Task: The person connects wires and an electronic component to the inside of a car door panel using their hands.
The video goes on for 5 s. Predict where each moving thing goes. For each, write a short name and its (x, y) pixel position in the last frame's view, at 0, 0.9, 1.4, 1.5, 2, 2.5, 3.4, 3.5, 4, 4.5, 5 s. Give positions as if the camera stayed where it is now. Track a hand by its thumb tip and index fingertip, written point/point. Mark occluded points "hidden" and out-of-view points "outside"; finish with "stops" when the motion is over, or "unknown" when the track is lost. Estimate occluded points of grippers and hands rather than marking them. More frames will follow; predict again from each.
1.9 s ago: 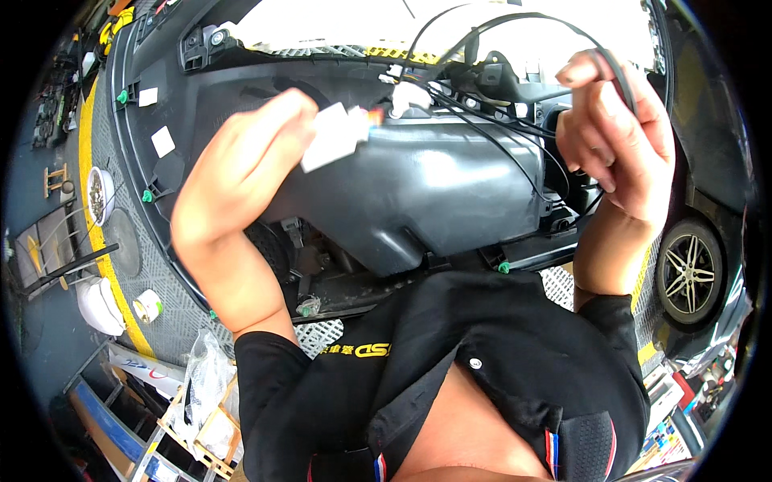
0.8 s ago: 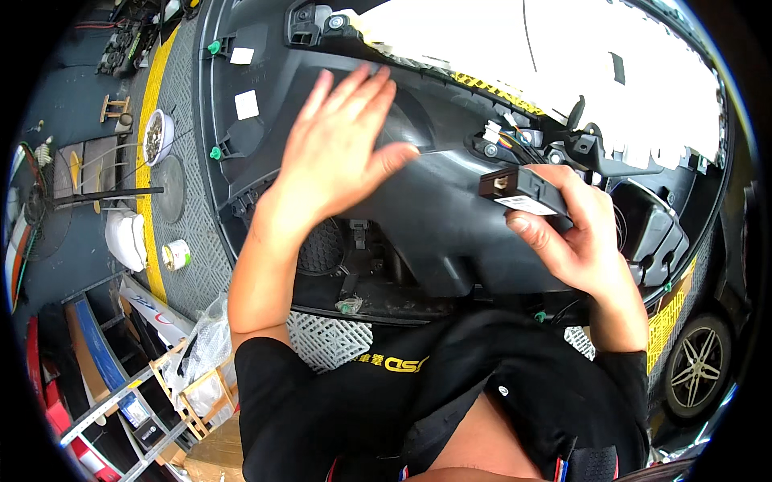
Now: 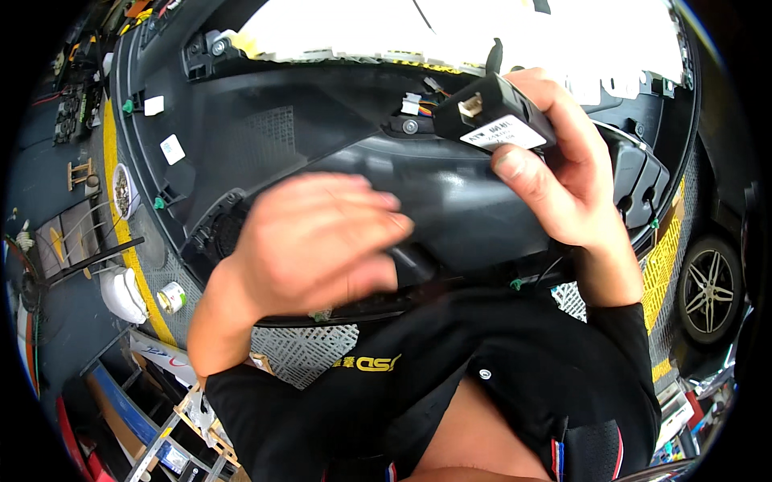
small black control module with white label: (492, 118) (400, 164) (419, 172) (426, 168) (429, 164) (388, 183) (337, 108) (335, 101) (316, 102) (312, 106) (317, 114)
black wiring harness with white connectors: hidden (465, 125) (465, 125) (465, 125) (465, 125) (546, 182) (541, 147) stops
left hand: (385, 285)/(394, 230) (405, 203)/(365, 96) (445, 214)/(393, 106) (448, 212)/(400, 106) (446, 200)/(409, 111) (398, 217)/(353, 127) (301, 101)/(299, 90) (301, 104)/(298, 85) (281, 109)/(284, 91) (278, 116)/(281, 98) (286, 130)/(305, 107)
right hand: (494, 161)/(485, 104) (445, 185)/(438, 144) (451, 206)/(449, 179) (459, 202)/(457, 179) (468, 196)/(468, 178) (640, 126)/(640, 101) (365, 139)/(360, 100) (360, 131)/(360, 93) (360, 112)/(338, 91) (361, 117)/(331, 95) (360, 125)/(332, 106)

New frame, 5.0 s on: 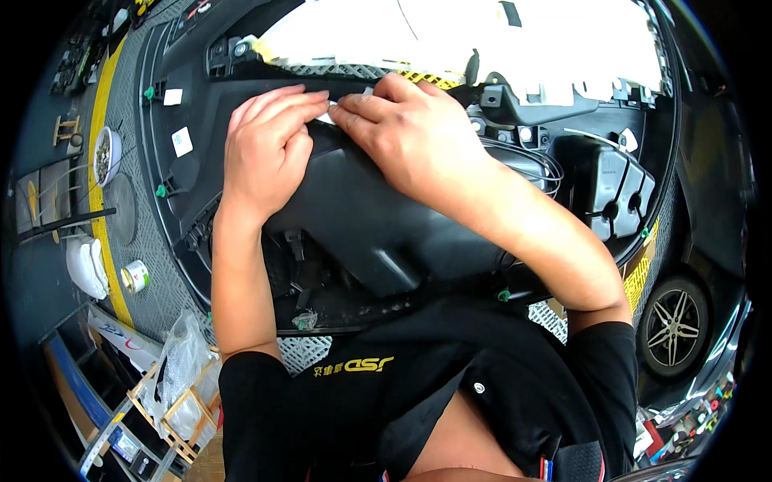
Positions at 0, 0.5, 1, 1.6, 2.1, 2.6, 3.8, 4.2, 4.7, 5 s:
black wiring harness with white connectors: (528, 159) (528, 159) (528, 159) (396, 239) (230, 164) (244, 142) (530, 120) (465, 123) (456, 195) (466, 160)
left hand: (295, 124)/(319, 104) (321, 131)/(338, 109) (365, 140)/(381, 106) (404, 211)/(370, 199) (118, 141)/(129, 131) (161, 155)/(151, 134) (319, 153)/(313, 138) (308, 140)/(313, 120) (324, 162)/(319, 127) (318, 160)/(320, 125)
right hand: (371, 134)/(346, 109) (586, 269)/(574, 235) (622, 210)/(624, 151) (559, 166)/(560, 143) (530, 207)/(530, 163) (533, 212)/(535, 169) (688, 171)/(699, 183) (689, 170)/(698, 177) (642, 243)/(663, 208) (685, 159)/(697, 146)

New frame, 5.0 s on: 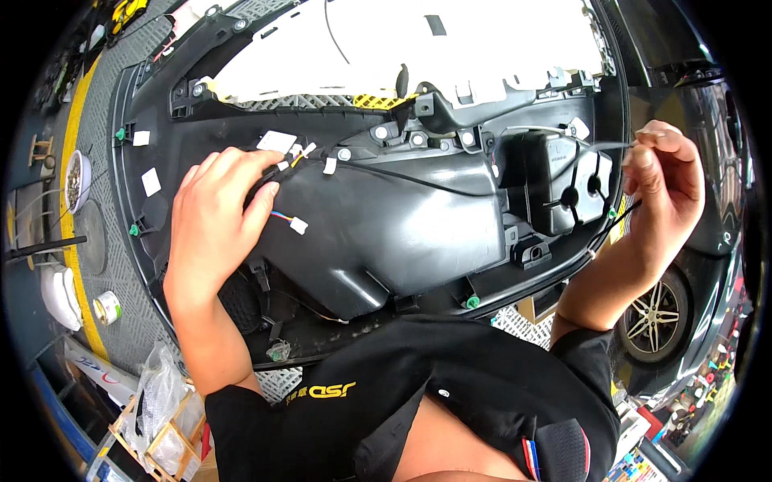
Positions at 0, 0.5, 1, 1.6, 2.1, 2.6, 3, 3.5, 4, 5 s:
black wiring harness with white connectors: (416, 180) (377, 145) (221, 124) (235, 111) (251, 72) (270, 184) (274, 189) (276, 187) (281, 184) (239, 139)
thin black lead wire: (330, 30) (330, 30) (330, 30) (330, 30) (330, 30) outside outside outside (292, 24) (292, 24)
thin wire with yellow tag and white connector: hidden hidden hidden hidden hidden hidden hidden (369, 18) (364, 20) outside
left hand: (271, 189)/(272, 154) (390, 268)/(389, 239) (167, 81)/(170, 72) (329, 119)/(327, 52) (222, 86)/(226, 46) (236, 76)/(242, 52) (247, 84)/(243, 64) (253, 85)/(250, 64) (248, 86)/(249, 65) (230, 12)/(227, 5)
right hand: (636, 153)/(649, 138) (487, 115)/(500, 96) (502, 79)/(490, 59) (358, 111)/(342, 80) (368, 44)/(336, 40) outside outside unknown

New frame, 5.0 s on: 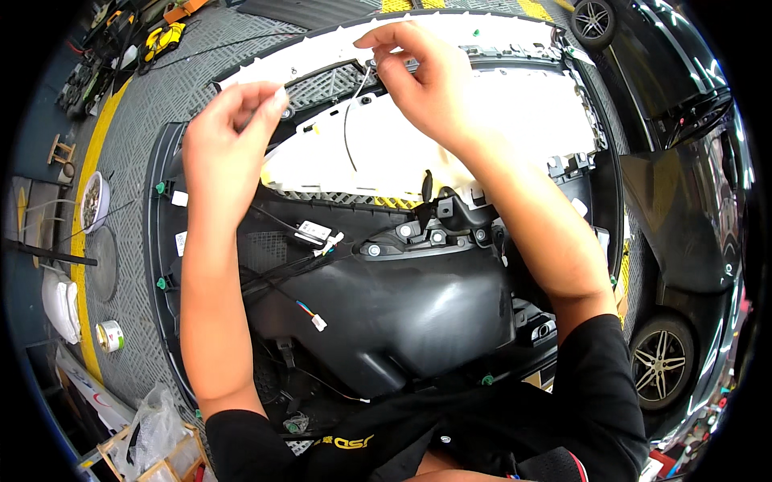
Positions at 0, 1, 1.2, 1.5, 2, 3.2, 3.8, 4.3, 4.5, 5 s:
black wiring harness with white connectors: (271, 217) (274, 227) (277, 229) (277, 229) (288, 271) (287, 271) (286, 275) (285, 271) (284, 271) (276, 273)
thin wire with yellow tag and white connector: (372, 58) (333, 109) (351, 94) (350, 103) (336, 117) (338, 122) (341, 132) (342, 129) (319, 77) hidden
left hand: (280, 102)/(275, 92) (297, 118)/(297, 99) (303, 121)/(302, 104) (305, 122)/(304, 106) (306, 130)/(309, 116) (321, 133)/(319, 121) (326, 142)/(322, 132) (321, 133)/(316, 123) (287, 107)/(279, 95) (187, 105)/(164, 96)
right hand: (373, 68)/(357, 53) (327, 122)/(327, 109) (330, 108)/(330, 95) (333, 116)/(332, 103) (338, 120)/(334, 109) (345, 124)/(342, 117) (346, 128)/(339, 123) (344, 121)/(338, 116) (385, 47)/(381, 35) (371, 138)/(352, 136)

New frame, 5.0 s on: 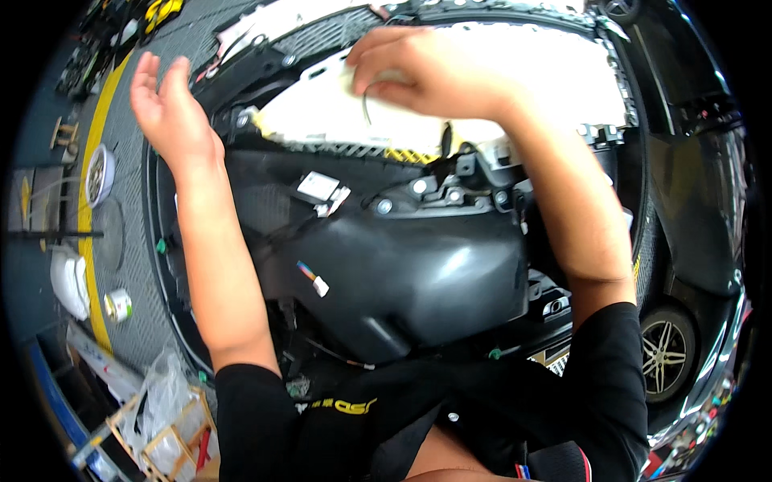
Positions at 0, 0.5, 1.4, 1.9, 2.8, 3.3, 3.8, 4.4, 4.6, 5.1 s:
black wiring harness with white connectors: (277, 229) (252, 234) (208, 219) (185, 219) (208, 198) (211, 197) (269, 243) (261, 216) (257, 209) (258, 222)
thin black lead wire: (365, 106) (314, 76) (312, 93) (337, 81) (306, 94) hidden hidden hidden hidden (362, 112)
left hand: (180, 58)/(156, 53) (198, 221)/(202, 196) (46, 237)/(51, 211) (43, 287)/(39, 268) (62, 239)/(55, 238) (92, 209)/(72, 203) (163, 267)/(148, 240) (341, 375)/(348, 366) (326, 364)/(326, 355) (150, 390)/(156, 390)
right hand: (383, 82)/(362, 81) (359, 65)/(363, 52) (351, 86)/(356, 76) (352, 87)/(353, 76) (350, 65)/(345, 53) (374, 54)/(332, 18) (361, 46)/(328, 10) (367, 33)/outside outside (473, 44)/(446, 35)

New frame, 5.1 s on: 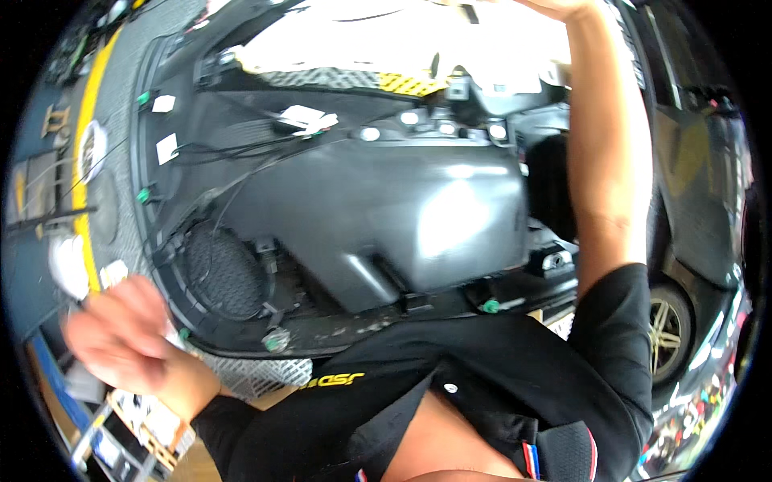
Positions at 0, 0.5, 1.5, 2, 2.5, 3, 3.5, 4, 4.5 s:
black wiring harness with white connectors: (229, 154) (208, 160) (226, 152) (212, 149) (197, 160) (205, 195) (201, 208) (204, 187) (217, 189)

